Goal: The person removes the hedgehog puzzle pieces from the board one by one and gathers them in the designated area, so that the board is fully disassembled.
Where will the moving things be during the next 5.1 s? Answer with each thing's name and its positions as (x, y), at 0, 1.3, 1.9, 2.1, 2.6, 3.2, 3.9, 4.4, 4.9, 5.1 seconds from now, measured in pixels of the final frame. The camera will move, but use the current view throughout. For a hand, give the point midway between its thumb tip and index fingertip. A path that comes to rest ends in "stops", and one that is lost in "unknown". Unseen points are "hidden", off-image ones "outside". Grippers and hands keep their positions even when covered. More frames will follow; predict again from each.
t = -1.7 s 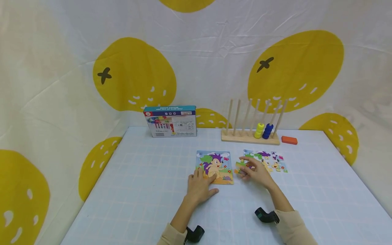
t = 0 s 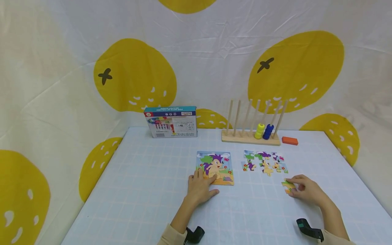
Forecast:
green and orange corner puzzle piece with purple rock: (289, 186) (286, 181) stops
right hand: (289, 188) (284, 184) (284, 183) (284, 183) (284, 182) (283, 178) (227, 174) (218, 179) stops

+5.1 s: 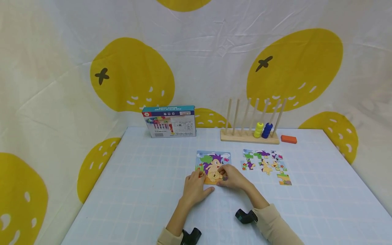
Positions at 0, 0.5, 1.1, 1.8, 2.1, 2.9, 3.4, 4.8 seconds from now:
puzzle piece with beige hedgehog belly: (214, 176) (214, 174) (216, 175) (258, 177) (263, 182) stops
left hand: (210, 184) (206, 182) (205, 181) (205, 181) (205, 181) (205, 181) (205, 181) (201, 177)
right hand: (217, 179) (215, 177) (218, 177) (262, 179) (266, 185) (264, 183) (265, 181) (205, 175)

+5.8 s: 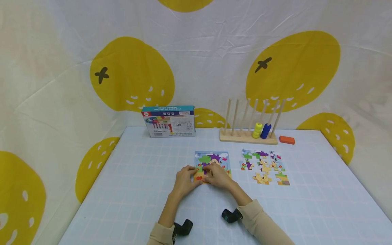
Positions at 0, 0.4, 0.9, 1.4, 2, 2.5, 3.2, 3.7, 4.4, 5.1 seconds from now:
green and orange corner puzzle piece with red rock: (199, 175) (199, 175) (200, 175) (200, 174) (203, 171) (224, 169) (246, 174) (252, 180) (245, 180) (247, 177)
right hand: (202, 176) (202, 175) (202, 177) (201, 176) (205, 173) (226, 171) (249, 176) (255, 183) (243, 182) (245, 179)

